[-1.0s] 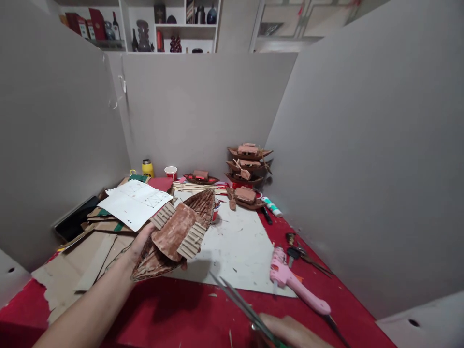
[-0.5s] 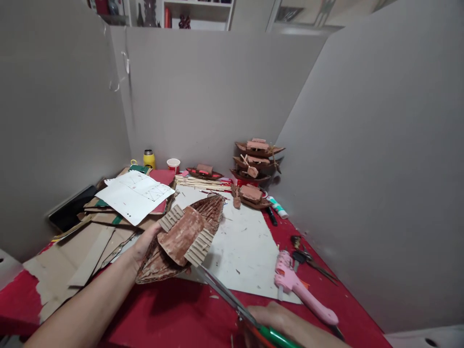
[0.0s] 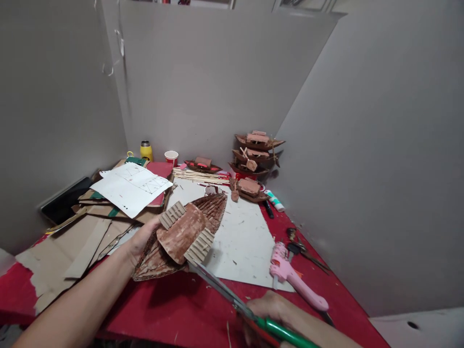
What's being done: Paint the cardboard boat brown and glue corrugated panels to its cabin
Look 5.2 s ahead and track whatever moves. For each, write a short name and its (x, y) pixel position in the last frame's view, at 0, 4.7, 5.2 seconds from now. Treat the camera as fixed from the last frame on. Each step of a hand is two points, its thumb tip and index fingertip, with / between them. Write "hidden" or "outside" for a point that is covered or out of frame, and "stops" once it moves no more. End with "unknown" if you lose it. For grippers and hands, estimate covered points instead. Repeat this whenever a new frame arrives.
brown cardboard boat with corrugated panels: (183, 235) (190, 257) (187, 240)
left hand: (180, 219)/(195, 214) (188, 231)/(197, 239) (183, 220)/(198, 226)

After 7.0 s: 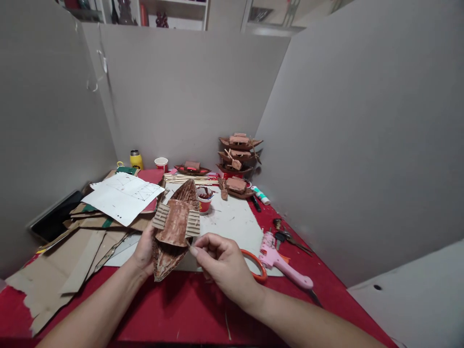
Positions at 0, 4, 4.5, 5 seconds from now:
green and orange scissors: (248, 261) (248, 289) stops
right hand: (190, 247)/(195, 255) (253, 314)/(261, 317) (253, 313)/(260, 308) (252, 307)/(266, 313)

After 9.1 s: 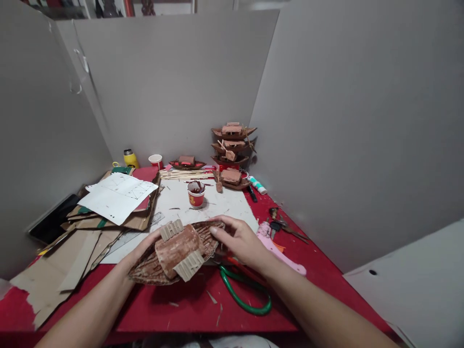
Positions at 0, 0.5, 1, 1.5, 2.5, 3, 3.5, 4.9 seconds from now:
brown cardboard boat with corrugated panels: (178, 251) (190, 233) (178, 271) (169, 273) (174, 232) (189, 224) (186, 221) (183, 218)
green and orange scissors: (223, 267) (223, 267) (223, 267) (223, 267) (223, 267) (223, 267) (223, 267) (245, 268)
pink hot glue gun: (275, 250) (275, 250) (275, 250) (275, 250) (275, 250) (275, 250) (277, 247) (278, 241)
left hand: (173, 227)/(184, 228) (170, 221)/(186, 227) (175, 228)/(192, 235) (170, 227)/(185, 234) (149, 213)/(155, 203) (165, 215)/(172, 216) (167, 218)/(170, 217) (159, 216)/(163, 216)
right hand: (210, 227)/(206, 223) (219, 214)/(217, 215) (194, 224)/(187, 222) (177, 221)/(173, 214) (192, 285)/(200, 219) (213, 240)/(207, 203) (273, 230)/(268, 209) (282, 301)/(253, 262)

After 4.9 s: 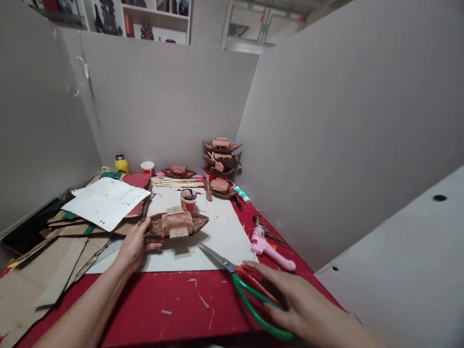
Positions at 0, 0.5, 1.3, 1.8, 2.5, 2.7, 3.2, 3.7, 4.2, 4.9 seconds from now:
brown cardboard boat with corrugated panels: (177, 224) (182, 239) (185, 234) (188, 237) stops
green and orange scissors: (236, 271) (223, 219) (216, 214) stops
thin blue paintbrush: hidden hidden (197, 196) (201, 184) (222, 216) (219, 223) (221, 227) (219, 233) (223, 235) (224, 236)
left hand: (153, 221)/(157, 222) (162, 225)/(163, 232) (163, 224)/(166, 229) (166, 231)/(168, 232) (169, 233)/(167, 234) (169, 232)/(166, 233) (169, 231)/(166, 232) (170, 231)/(167, 230) (168, 235)/(167, 233) (168, 233)/(169, 233)
right hand: (268, 300)/(242, 265) (237, 236)/(228, 215) (194, 200)/(189, 197) (204, 181)/(203, 184) (228, 203)/(228, 209) (228, 211)/(224, 217) (231, 220)/(226, 224) (230, 225)/(223, 230) (230, 231)/(223, 233) (233, 231)/(226, 234)

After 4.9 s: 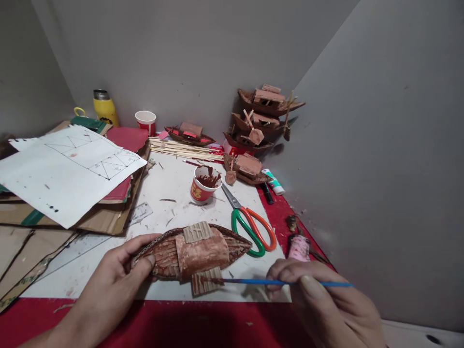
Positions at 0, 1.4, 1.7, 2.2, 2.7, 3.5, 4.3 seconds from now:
thin blue paintbrush: (279, 282) (281, 302) (281, 307) (294, 302) (353, 256) (227, 162) (281, 237)
left hand: (165, 251)/(166, 240) (163, 255)/(166, 239) (162, 255)/(165, 238) (164, 256)/(166, 240) (159, 253)/(166, 234) (166, 255)/(162, 225) (161, 274)/(169, 261)
right hand: (303, 280)/(286, 281) (304, 297)/(285, 297) (308, 296)/(289, 302) (324, 296)/(303, 298) (369, 246)/(339, 246) (228, 154)/(226, 164) (312, 221)/(298, 225)

